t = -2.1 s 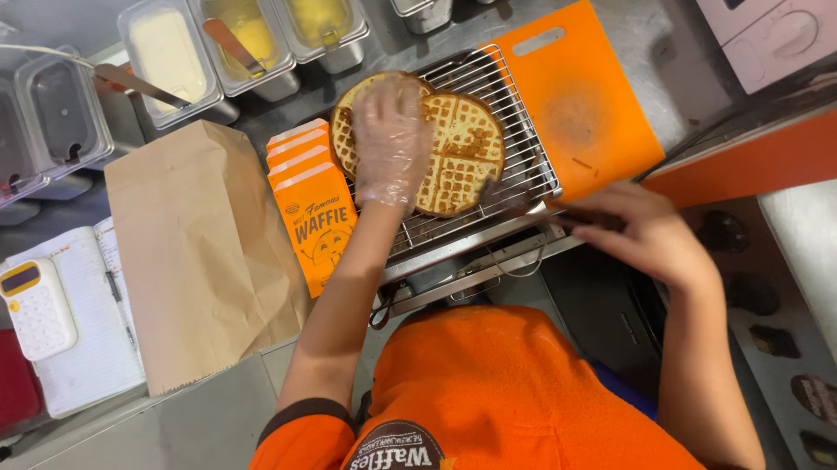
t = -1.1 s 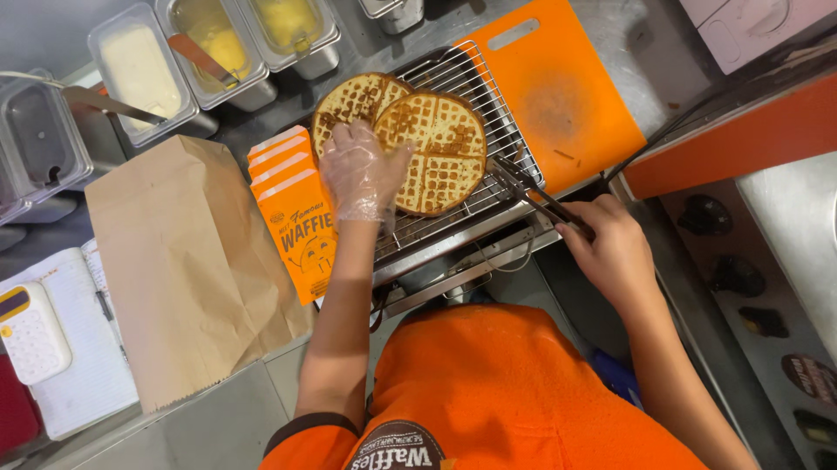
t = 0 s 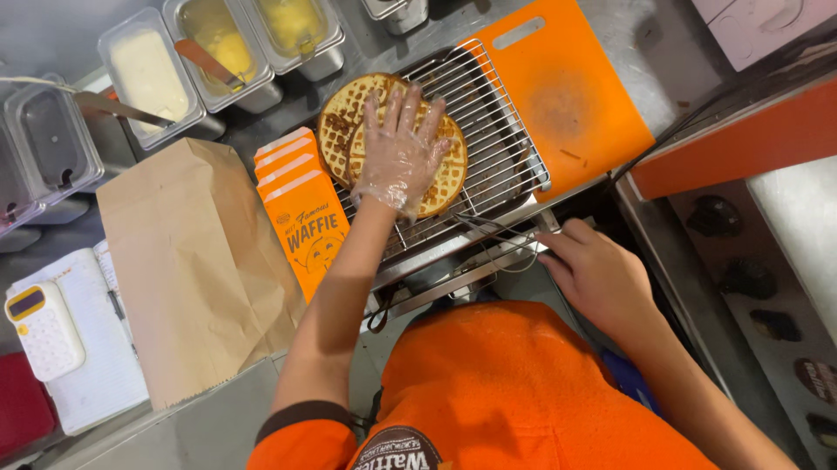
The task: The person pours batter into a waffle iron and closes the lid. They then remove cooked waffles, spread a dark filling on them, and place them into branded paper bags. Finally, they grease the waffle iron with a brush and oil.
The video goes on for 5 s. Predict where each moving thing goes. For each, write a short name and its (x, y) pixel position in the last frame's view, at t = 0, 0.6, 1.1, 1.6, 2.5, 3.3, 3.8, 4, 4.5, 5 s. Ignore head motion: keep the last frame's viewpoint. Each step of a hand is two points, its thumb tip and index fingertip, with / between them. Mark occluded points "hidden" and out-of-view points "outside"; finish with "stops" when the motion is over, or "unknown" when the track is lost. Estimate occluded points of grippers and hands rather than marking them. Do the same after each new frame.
golden round waffle: (408, 159) (456, 174) (556, 109) (507, 151) (465, 211) (449, 185) (390, 213) (374, 206) (362, 164) (433, 125)
metal tongs: (517, 236) (520, 195) (584, 132) (532, 138) (513, 210) (507, 210) (576, 133) (570, 107) (652, 212) (652, 212)
chocolate-coated spreading spatula: hidden hidden hidden hidden hidden hidden (440, 3) (440, 3) outside outside
left hand: (451, 138)/(441, 97) (470, 167)/(477, 147) (300, 159)/(302, 136) (358, 197)/(359, 171) (370, 165)/(433, 151) (382, 185)/(425, 168) (360, 223)/(388, 200) (358, 232)/(372, 200) (394, 206)/(352, 173) (360, 144)/(417, 103)
right hand: (546, 253)/(543, 229) (538, 218)/(541, 186) (584, 157)/(594, 147) (563, 181)/(581, 177) (533, 230)/(525, 230) (506, 243)/(510, 236) (570, 166)/(593, 153) (560, 108)/(604, 50) outside outside

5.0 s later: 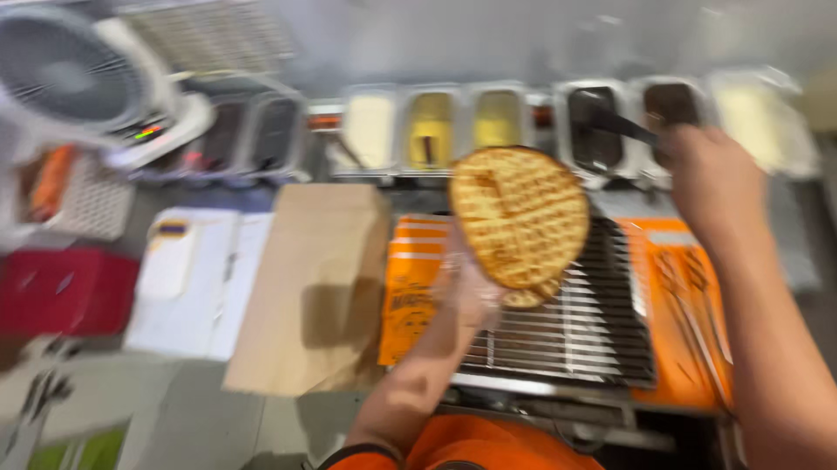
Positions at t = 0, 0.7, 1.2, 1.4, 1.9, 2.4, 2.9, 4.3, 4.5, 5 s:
golden round waffle: (519, 217) (545, 199) (562, 190) (553, 188) (495, 200) (456, 282) (495, 265) (475, 269) stops
chocolate-coated spreading spatula: (634, 131) (667, 195) (636, 199) (626, 202) (569, 261) (520, 328) (546, 315) (537, 294) (506, 324) (537, 323)
left hand: (457, 208)/(510, 196) (492, 181)/(540, 167) (499, 172)/(552, 158) (489, 169)/(546, 152) (438, 196)/(488, 177) (402, 267)/(445, 263) (500, 228)/(494, 221) (466, 242)/(466, 211) (463, 239)/(462, 208) (468, 243)/(472, 213)
right hand: (673, 152)/(665, 149) (710, 219)/(702, 216) (677, 216)/(665, 214) (662, 228)/(659, 220) (612, 315)/(609, 294) (553, 377)/(542, 379) (565, 352)/(572, 337) (545, 331)/(541, 319) (526, 358)/(520, 333) (556, 351)/(547, 324)

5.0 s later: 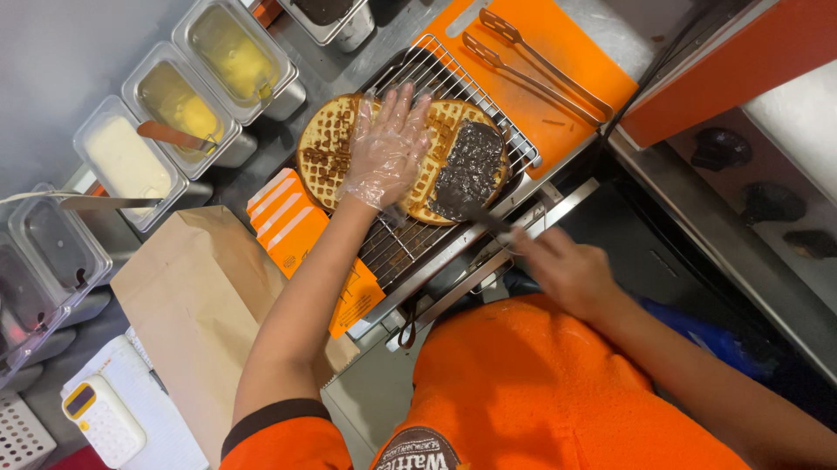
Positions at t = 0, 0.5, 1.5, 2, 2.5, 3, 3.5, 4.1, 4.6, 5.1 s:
golden round waffle: (447, 162) (447, 162) (447, 162) (447, 162) (447, 162) (447, 162) (447, 193) (497, 200) (575, 183) (595, 169)
chocolate-coated spreading spatula: (500, 227) (490, 233) (517, 160) (509, 171) (523, 180) (514, 211) (533, 266) (563, 279) (705, 146) outside
left hand: (425, 135)/(426, 93) (422, 135)/(424, 93) (426, 139)/(432, 97) (429, 140)/(443, 105) (429, 136)/(440, 100) (430, 135)/(442, 99) (438, 173)/(401, 135) (509, 244)/(512, 194) (585, 223)/(597, 164) (587, 171)/(581, 107)
right hand: (535, 249)/(521, 222) (517, 259)/(503, 232) (552, 202)/(542, 179) (563, 200)/(546, 178) (561, 206)/(556, 186) (552, 246)/(546, 222) (564, 292)/(563, 271) (581, 300)/(582, 280) (683, 198)/(698, 176) outside

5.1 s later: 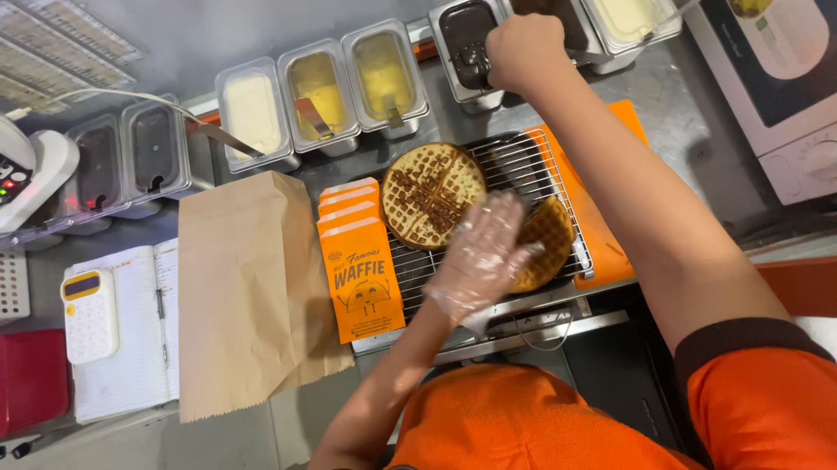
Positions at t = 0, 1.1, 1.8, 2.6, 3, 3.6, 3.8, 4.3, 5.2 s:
golden round waffle: (534, 251) (534, 251) (515, 223) (381, 195) (364, 226) stops
round waffle with dark browned patches: (433, 195) (471, 139) (532, 131) (548, 129) (486, 177) (427, 204) (402, 216) (400, 196) (449, 123)
metal tongs: hidden (573, 180) (578, 162) (581, 173) (533, 201) (576, 177) (562, 172) (559, 197) (559, 197)
chocolate-coated spreading spatula: (487, 63) (465, 55) (465, 55) (465, 55) (465, 55) (465, 55) (465, 55) (468, 66) (479, 90)
left hand: (529, 245)/(515, 199) (460, 128)/(465, 111) (534, 223)/(494, 197) (435, 184)/(409, 162) (399, 173)/(452, 152) (377, 206)/(415, 182) (351, 208)/(391, 179) (348, 203)/(376, 179) (389, 116)/(433, 90)
right hand: (502, 71)/(511, 58) (604, 217)/(619, 183) (619, 190)/(634, 190) (607, 213)/(613, 208) (549, 229)/(543, 233) (587, 207)/(606, 199) (575, 180)/(607, 150) (494, 66)/(495, 69) (535, 98)/(531, 94)

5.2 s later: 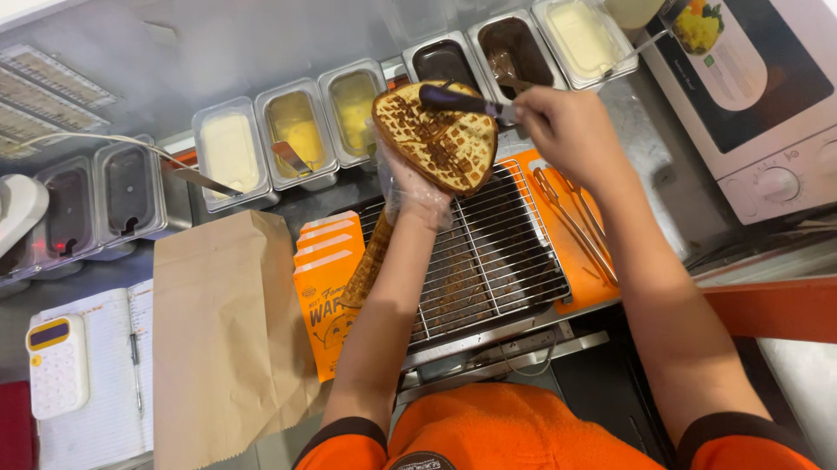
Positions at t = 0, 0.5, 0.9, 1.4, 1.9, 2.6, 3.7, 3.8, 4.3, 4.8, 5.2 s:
round waffle with dark browned patches: (438, 136) (422, 176) (459, 225) (479, 248) (470, 233) stops
chocolate-coated spreading spatula: (481, 106) (475, 199) (512, 249) (536, 278) (535, 244) (506, 290) (521, 247) (502, 276) (504, 261) (557, 268) (533, 261)
left hand: (372, 129)/(415, 100) (344, 172)/(386, 138) (375, 201)/(424, 184) (450, 205)/(444, 179) (451, 202)/(459, 173) (441, 203)/(451, 174) (425, 195)/(430, 167) (424, 194)/(429, 165) (426, 201)/(434, 173) (431, 205)/(437, 176) (417, 209)/(435, 173)
right hand: (523, 109)/(518, 105) (516, 238)/(511, 217) (541, 283)/(532, 295) (556, 300)/(559, 286) (545, 271)/(537, 249) (532, 312)/(519, 290) (531, 286)/(515, 259) (527, 295)/(508, 271) (533, 296)/(513, 270) (575, 305)/(561, 279) (558, 289)/(542, 267)

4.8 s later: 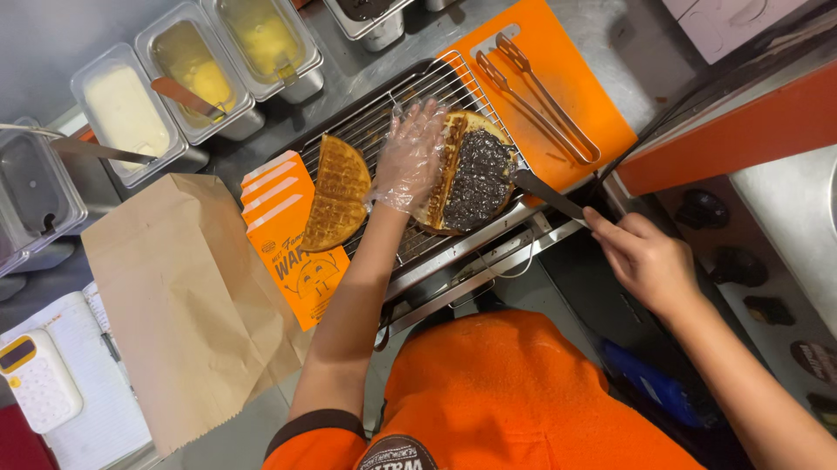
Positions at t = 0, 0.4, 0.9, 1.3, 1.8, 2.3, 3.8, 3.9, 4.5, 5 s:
round waffle with dark browned patches: (454, 171) (454, 171) (454, 171) (454, 171) (454, 180) (497, 165) (537, 95) stops
chocolate-coated spreading spatula: (562, 202) (532, 194) (515, 168) (557, 191) (540, 210) (562, 214) hidden hidden hidden hidden
left hand: (438, 139)/(444, 105) (425, 145)/(442, 102) (429, 146)/(447, 109) (429, 142)/(450, 107) (441, 154)/(388, 134) (514, 196)/(495, 141) (338, 242)/(364, 199) (338, 244)/(385, 195) (443, 268)/(461, 241) (465, 253)/(468, 231)
right hand: (595, 240)/(581, 212) (577, 224)/(557, 201) (549, 200)/(534, 177) (594, 227)/(578, 201) (586, 243)/(570, 216) (598, 249)/(583, 220) unknown

